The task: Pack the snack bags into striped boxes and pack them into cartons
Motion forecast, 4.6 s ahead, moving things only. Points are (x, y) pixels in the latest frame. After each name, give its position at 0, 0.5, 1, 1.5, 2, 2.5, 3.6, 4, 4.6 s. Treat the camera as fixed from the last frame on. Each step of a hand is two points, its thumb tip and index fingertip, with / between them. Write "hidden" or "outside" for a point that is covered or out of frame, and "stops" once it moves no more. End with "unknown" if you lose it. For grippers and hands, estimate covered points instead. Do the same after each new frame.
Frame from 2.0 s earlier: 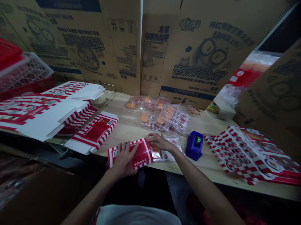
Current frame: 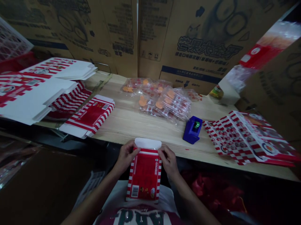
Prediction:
red and white striped box: (145, 173) (156, 169) (148, 168) (138, 148) (146, 145) (164, 149) (159, 149) (159, 149) (158, 152)
left hand: (141, 148)/(136, 152) (147, 146)/(147, 147) (146, 142)/(146, 146) (139, 138)/(142, 139) (142, 137)/(145, 136) (153, 137)/(154, 138) (151, 136)/(150, 136) (154, 137)/(153, 139) (160, 139)/(157, 141)
right hand: (159, 151)/(159, 155) (165, 147)/(162, 148) (161, 145)/(162, 147) (154, 140)/(154, 139) (156, 137)/(157, 136) (167, 136)/(168, 137) (198, 133)/(194, 134) (192, 141)/(190, 145) (161, 144)/(167, 142)

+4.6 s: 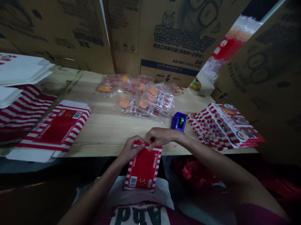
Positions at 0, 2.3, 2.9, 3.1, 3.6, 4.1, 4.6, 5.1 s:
red and white striped box: (143, 167) hidden (242, 114) stops
red and white striped box: (56, 128) (58, 128) (131, 139) (137, 135) (135, 154) (134, 156) (134, 160) (134, 162)
left hand: (146, 144)/(144, 146) (76, 128)/(50, 102) (124, 132)/(123, 131) (127, 134)/(127, 134) (128, 133)/(127, 123) (128, 132)/(127, 135) (129, 135)/(130, 134) (126, 138)/(128, 138)
right hand: (147, 150)/(154, 146) (159, 121)/(158, 113) (140, 134)/(138, 131) (146, 130)/(145, 128) (145, 145)/(142, 137) (149, 134)/(146, 135) (147, 136)/(149, 136) (145, 140)/(145, 137)

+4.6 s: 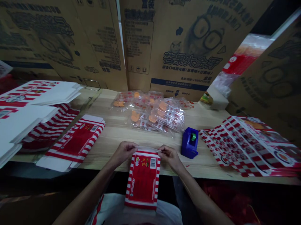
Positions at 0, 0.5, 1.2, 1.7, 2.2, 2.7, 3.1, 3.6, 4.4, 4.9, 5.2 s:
red and white striped box: (143, 179) (143, 182) (144, 182) (144, 180) (145, 180) (142, 174) (126, 176) (126, 186) (125, 177) (130, 152) (129, 153)
left hand: (139, 150)/(140, 149) (136, 153)/(138, 154) (138, 155)/(139, 157) (138, 155)/(138, 157) (139, 156)/(139, 156) (136, 145)/(137, 145) (143, 145)/(142, 147) (149, 156)/(149, 157) (139, 144)/(138, 146) (118, 163)/(116, 145) (129, 170)/(137, 141)
right hand: (158, 153)/(159, 153) (155, 157)/(155, 154) (154, 157)/(159, 158) (157, 159)/(155, 159) (195, 147)/(194, 149) unknown

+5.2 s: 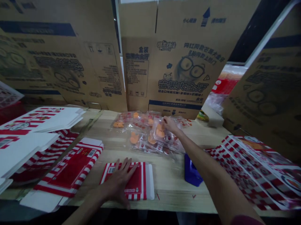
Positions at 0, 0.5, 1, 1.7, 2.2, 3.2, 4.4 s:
red and white striped box: (127, 181) (119, 179) (120, 183) (123, 183) (129, 192) outside outside
clear snack bag: (169, 136) (161, 168) (159, 172) (154, 176) hidden hidden hidden
left hand: (127, 204)/(137, 165) (125, 194)/(124, 161) (129, 198)/(129, 165) (130, 204)/(133, 168) (143, 203)/(138, 169) (142, 222)/(136, 179) (138, 201)/(134, 211)
right hand: (163, 121)/(163, 123) (156, 150)/(149, 146) (145, 170)/(140, 168) (159, 165)/(159, 161) (151, 190)/(155, 178) (165, 204)/(168, 185) (162, 202)/(166, 207)

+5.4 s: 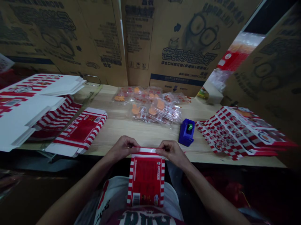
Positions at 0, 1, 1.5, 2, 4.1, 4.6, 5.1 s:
red and white striped box: (146, 178) (149, 177) (147, 175) (146, 180) (208, 119) hidden hidden
red and white striped box: (80, 131) (80, 131) (80, 131) (80, 131) hidden (86, 132) (95, 124)
right hand: (155, 151)/(158, 154) (192, 136)/(192, 138) (192, 140)/(189, 141) (183, 145)/(181, 150) (235, 118)/(232, 113) unknown

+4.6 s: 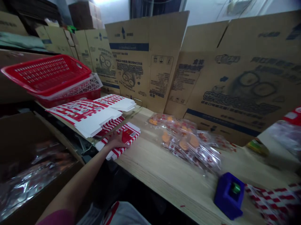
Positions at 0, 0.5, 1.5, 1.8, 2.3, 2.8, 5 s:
red and white striped box: (119, 140) (131, 137) (163, 205) (160, 199) (163, 206) (165, 210) (170, 204)
left hand: (130, 147)/(122, 131) (137, 151)/(133, 124) (159, 174)/(157, 157) (157, 171)/(157, 157) (161, 168)/(162, 164) (165, 172)/(163, 176) (170, 177)/(166, 175)

